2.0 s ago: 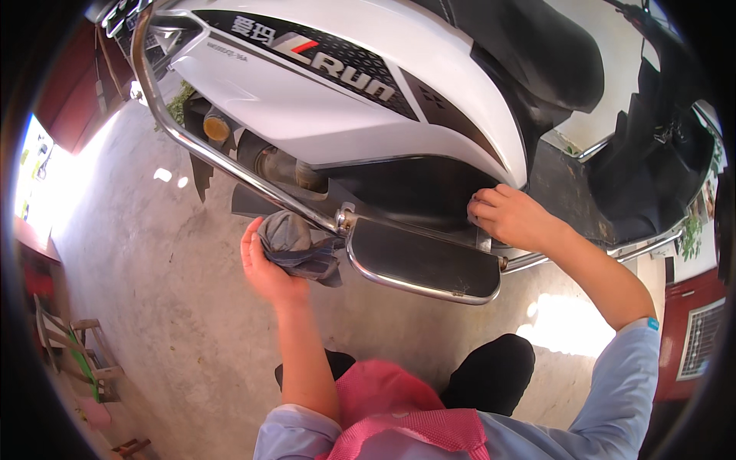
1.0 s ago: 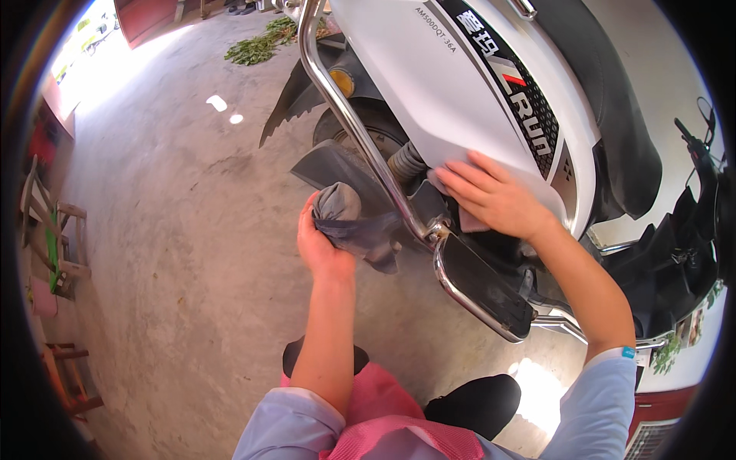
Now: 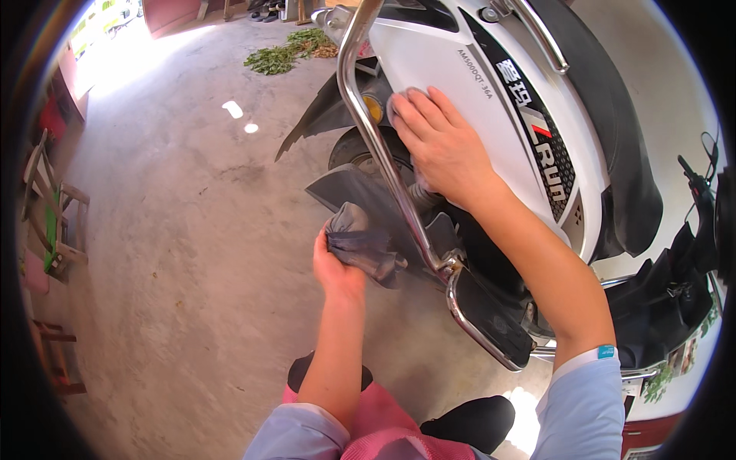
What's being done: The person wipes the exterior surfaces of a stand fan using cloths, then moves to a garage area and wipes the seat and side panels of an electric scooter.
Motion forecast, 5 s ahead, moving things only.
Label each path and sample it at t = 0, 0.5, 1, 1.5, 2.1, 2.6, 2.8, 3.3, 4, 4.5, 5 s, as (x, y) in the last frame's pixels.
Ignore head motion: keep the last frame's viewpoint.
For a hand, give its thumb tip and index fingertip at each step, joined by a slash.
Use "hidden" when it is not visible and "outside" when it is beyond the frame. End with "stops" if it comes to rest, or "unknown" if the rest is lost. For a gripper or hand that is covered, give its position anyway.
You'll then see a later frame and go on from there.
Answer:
dark grey cloth: (360, 244) (351, 241) (348, 247) (355, 247) (348, 239) (342, 238) (343, 238) (346, 244) (334, 238) (325, 230) (316, 228)
pale pink cloth: (400, 110) (480, 222) (523, 275) (563, 289) (543, 308) (527, 319) (554, 318) (549, 331) (517, 363) (564, 350) (595, 374)
left hand: (322, 229)/(334, 213) (317, 227)/(331, 210) (317, 229)/(334, 211) (330, 227)/(347, 215) (335, 225)/(350, 216) (335, 225)/(350, 217) (336, 224)/(351, 216) (334, 226)/(347, 217) (332, 224)/(344, 220) stops
right hand: (426, 148)/(408, 119) (505, 233)/(494, 215) (533, 291)/(531, 277) (566, 300)/(577, 288) (548, 309)/(554, 299) (530, 333)/(533, 318) (554, 327)/(557, 314) (552, 338)/(552, 323) (527, 360)/(538, 344) (556, 366)/(570, 352) (590, 381)/(599, 373)

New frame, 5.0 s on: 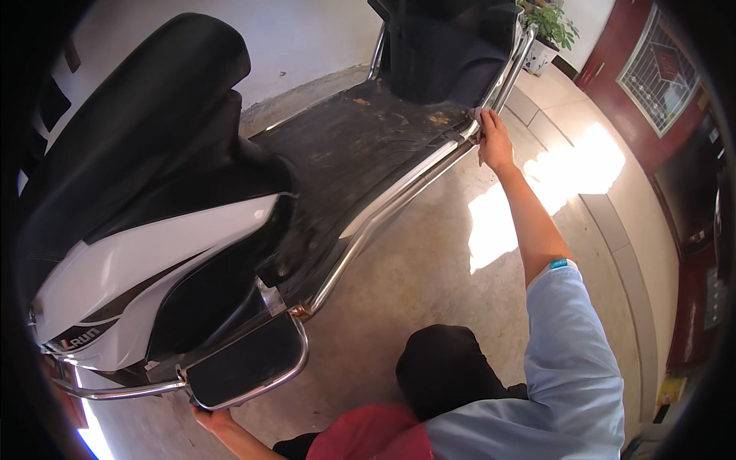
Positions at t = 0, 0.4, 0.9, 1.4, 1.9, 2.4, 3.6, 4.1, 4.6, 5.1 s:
pale pink cloth: (477, 124) (436, 191) (420, 200) (386, 236) (422, 190) (342, 268) (359, 279) (365, 261) (355, 268) (369, 259)
left hand: (191, 397)/(192, 382) (192, 385)/(196, 371) (193, 386)/(197, 369) (192, 376)/(197, 360) (193, 380)/(198, 364) (194, 372)/(200, 355) (198, 385)/(200, 368) (203, 386)/(203, 369) (199, 381)/(201, 366) unknown
right hand: (482, 135)/(478, 118) (447, 187)/(446, 168) (428, 190)/(427, 171) (390, 232)/(386, 213) (417, 194)/(426, 178) (362, 279)/(348, 264) (364, 254)/(358, 250) (362, 246)/(365, 236) (354, 252)/(351, 247) (380, 231)/(380, 226)

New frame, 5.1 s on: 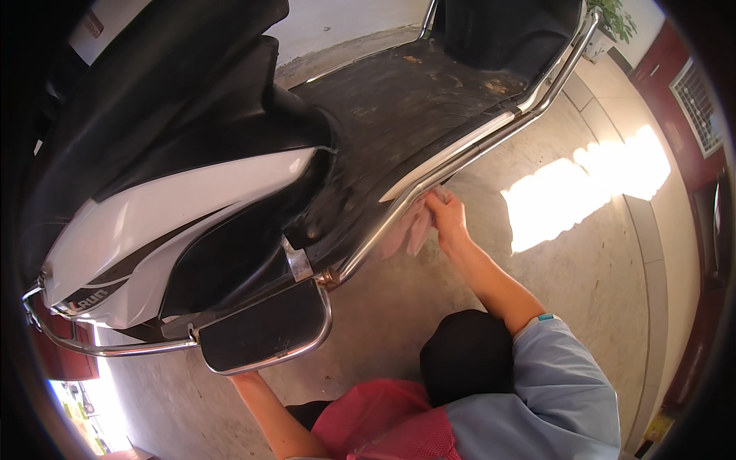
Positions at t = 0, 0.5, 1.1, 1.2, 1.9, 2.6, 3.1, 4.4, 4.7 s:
pale pink cloth: (408, 227) (418, 221) (383, 277) (388, 279) (296, 268) (351, 246) (353, 222) (358, 294) (349, 295)
right hand: (424, 198)/(424, 194) (430, 205)/(429, 200) (379, 252)/(369, 250) (382, 254)/(373, 252) (312, 263)/(296, 263) (373, 244)/(353, 239) (380, 233)/(351, 233) (355, 289)/(336, 277) (346, 288)/(332, 280)

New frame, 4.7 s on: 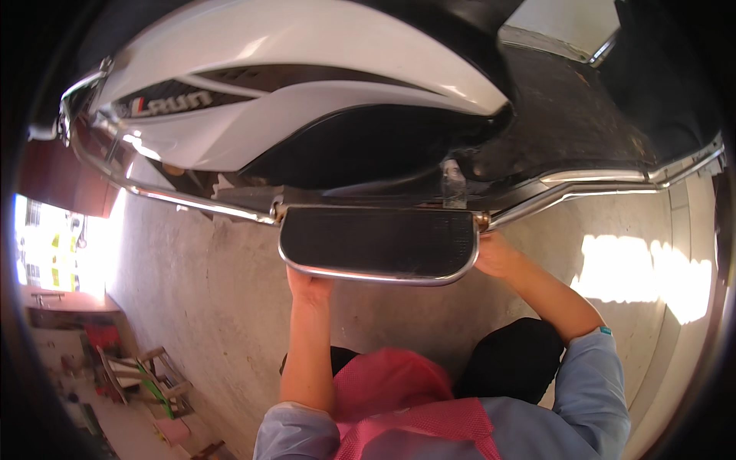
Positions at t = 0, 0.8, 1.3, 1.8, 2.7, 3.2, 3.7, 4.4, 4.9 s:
dark grey cloth: hidden (270, 233) (256, 242) (266, 241) (278, 249) (278, 247) (269, 247) (250, 240) (287, 188)
pale pink cloth: (460, 250) (432, 241) (440, 223) (438, 229) (502, 208) (463, 225) (362, 291) (358, 299) (357, 299)
left hand: (296, 236)/(312, 222) (245, 240)/(251, 229) (232, 248)/(241, 233) (234, 238)/(243, 222) (234, 243)/(241, 225) (234, 241)/(239, 221) (241, 245)/(245, 226) (235, 246)/(238, 243) (296, 202)/(278, 186)
right hand: (459, 242)/(446, 228) (457, 243)/(446, 213) (456, 233)/(451, 221) (454, 224)/(452, 194) (533, 199)/(520, 186) (482, 213)/(473, 200) (370, 257)/(338, 256) (360, 307)/(356, 284) (366, 315)/(359, 287)

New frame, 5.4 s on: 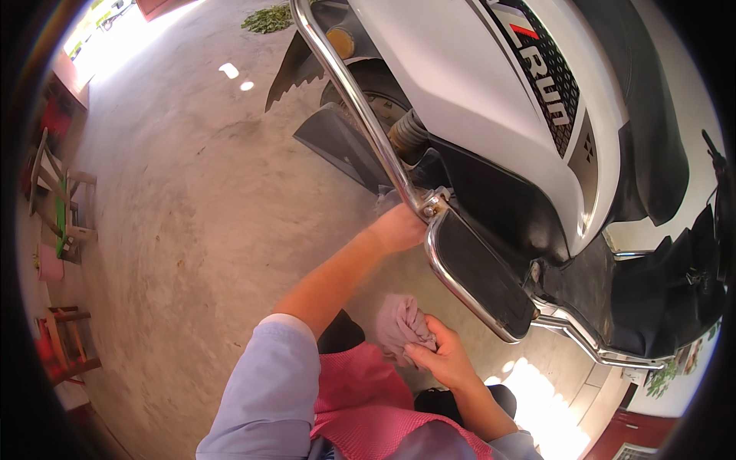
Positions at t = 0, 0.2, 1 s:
dark grey cloth: (391, 200) (368, 149) (296, 152)
left hand: (440, 219)/(445, 217) (375, 175)/(390, 153) (319, 129)/(317, 103)
right hand: (408, 347)/(406, 323) (417, 344)/(416, 322) (417, 334)/(418, 311)

